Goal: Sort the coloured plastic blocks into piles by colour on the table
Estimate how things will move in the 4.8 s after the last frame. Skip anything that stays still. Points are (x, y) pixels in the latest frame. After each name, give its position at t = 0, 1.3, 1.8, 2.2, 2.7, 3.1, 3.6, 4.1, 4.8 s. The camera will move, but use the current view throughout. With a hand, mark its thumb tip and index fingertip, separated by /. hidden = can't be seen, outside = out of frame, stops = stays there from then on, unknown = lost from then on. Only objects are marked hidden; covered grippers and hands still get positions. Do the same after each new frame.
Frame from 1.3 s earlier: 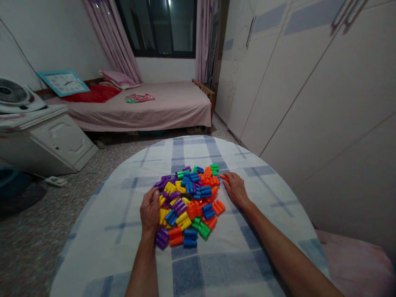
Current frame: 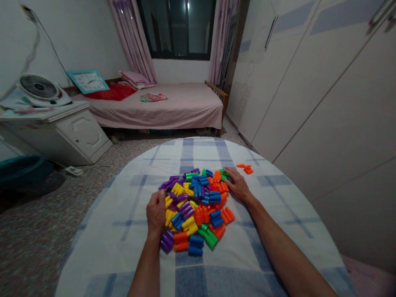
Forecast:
small orange peg block: (240, 166) (240, 166) (232, 162) (218, 161) (200, 159) stops
orange plastic block: (249, 169) (249, 169) (234, 166) (223, 163) (210, 159) stops
green plastic block: (223, 172) hidden hidden hidden (271, 191) (271, 191) (271, 191) (271, 191) (247, 189)
green plastic block: (224, 177) hidden (268, 194) (268, 194) (268, 194) (268, 194) (268, 194) (268, 194) (252, 199)
right hand: (225, 180)/(222, 170) (250, 179)/(256, 170) (231, 163)/(231, 159) (220, 167)/(223, 158) (209, 162)/(211, 154) (207, 159)/(209, 149) (201, 160)/(200, 157) (213, 161)/(214, 152) (251, 187)/(247, 178)

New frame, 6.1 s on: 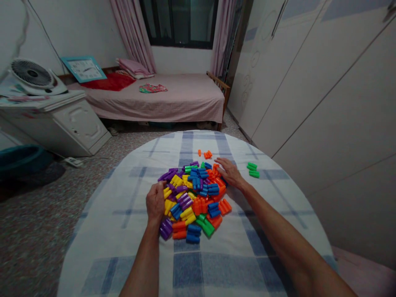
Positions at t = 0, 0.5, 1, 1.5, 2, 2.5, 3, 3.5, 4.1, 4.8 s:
green plastic block: (252, 167) (252, 167) (252, 167) (252, 167) (252, 167) (252, 167) (239, 160) (226, 157) (233, 159) (233, 159)
blue plastic block: (226, 179) (226, 177) (235, 173) hidden hidden hidden (270, 194) stops
blue plastic block: (208, 166) (208, 166) (208, 166) (209, 164) (231, 178) (264, 182) (268, 183) stops
long orange plastic block: (216, 170) (216, 170) (216, 170) (216, 170) (216, 170) (216, 170) (216, 170) (216, 170) (220, 168) (214, 154)
right hand: (219, 168)/(215, 162) (224, 178)/(221, 175) (234, 174)/(230, 171) (208, 167)/(207, 166) (232, 179)/(228, 175) (257, 178)/(263, 170) (238, 163)/(239, 158) (228, 160)/(225, 154) (220, 171)/(216, 167) (222, 175)/(223, 169)

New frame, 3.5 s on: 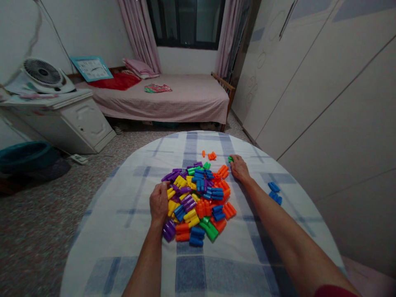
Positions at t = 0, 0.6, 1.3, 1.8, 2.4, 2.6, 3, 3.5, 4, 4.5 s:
long orange plastic block: (223, 172) (224, 170) (218, 156) stops
orange plastic block: (225, 186) (225, 186) (228, 180) (217, 162) stops
purple plastic block: (198, 165) (198, 165) (198, 165) (198, 165) (198, 165) (198, 165) (198, 165) (198, 165) (195, 160) (175, 157)
left hand: (164, 183)/(170, 183) (165, 183)/(170, 183) (164, 183)/(170, 183) (165, 183)/(170, 183) (167, 185)/(170, 184) (166, 186)/(167, 183) (173, 174)/(175, 170) (194, 168)/(201, 166) (193, 164)/(196, 162) (176, 161)/(176, 153)
right hand: (232, 162)/(229, 156) (224, 173)/(220, 169) (226, 178)/(227, 172) (222, 162)/(224, 158) (238, 189)/(233, 184) (238, 190)/(232, 185) stops

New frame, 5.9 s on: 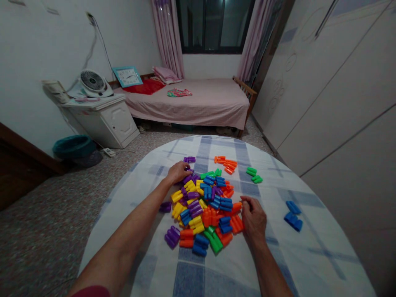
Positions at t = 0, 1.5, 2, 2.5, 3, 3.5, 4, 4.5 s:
purple plastic block: (187, 179) (187, 179) (183, 183) (183, 180) (177, 178) (179, 185) (176, 175) (188, 160)
left hand: (192, 172)/(190, 169) (177, 183)/(178, 180) (179, 185)/(184, 178) (182, 184)/(183, 177) (178, 184)/(179, 178) (179, 188)/(178, 182) (181, 178)/(177, 173) (190, 164)/(189, 157)

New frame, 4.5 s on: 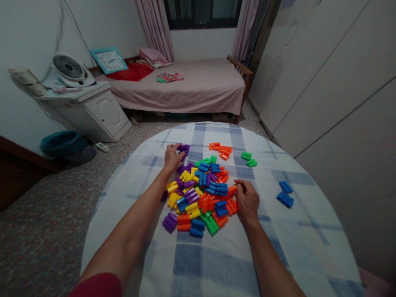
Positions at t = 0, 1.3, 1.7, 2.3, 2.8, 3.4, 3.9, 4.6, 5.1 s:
purple plastic block: (181, 148) (182, 158) stops
yellow plastic block: (186, 177) (186, 177) (187, 174) (171, 183) (173, 189) (161, 168) (158, 167) (152, 166) (152, 166)
yellow plastic block: hidden hidden hidden hidden hidden (174, 192) (174, 192) (174, 190) (171, 182)
left hand: (184, 152)/(183, 146) (185, 191)/(188, 187) (190, 179)/(189, 171) (173, 184)/(171, 183) (176, 191)/(174, 187) (163, 167)/(159, 167) (159, 166)/(152, 160) (178, 193)/(174, 188) (173, 179)/(167, 174)

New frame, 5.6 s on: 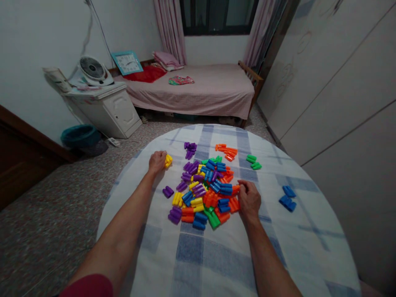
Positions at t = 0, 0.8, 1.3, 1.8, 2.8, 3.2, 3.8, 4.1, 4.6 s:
long orange plastic block: (235, 190) (235, 188) (235, 187) (244, 181) (222, 151) stops
orange plastic block: (228, 174) (228, 174) (228, 174) (228, 174) (228, 174) (228, 174) (236, 169) (242, 162) (235, 163)
left hand: (167, 151)/(167, 155) (184, 170)/(188, 168) (180, 165)/(184, 166) stops
right hand: (243, 185)/(238, 182) (235, 187)/(230, 183) (234, 190)/(231, 184) (250, 180)/(248, 179) (226, 150)/(225, 147) (230, 170)/(230, 163) (233, 172)/(232, 168) (237, 163)/(237, 160) (235, 180)/(237, 174)

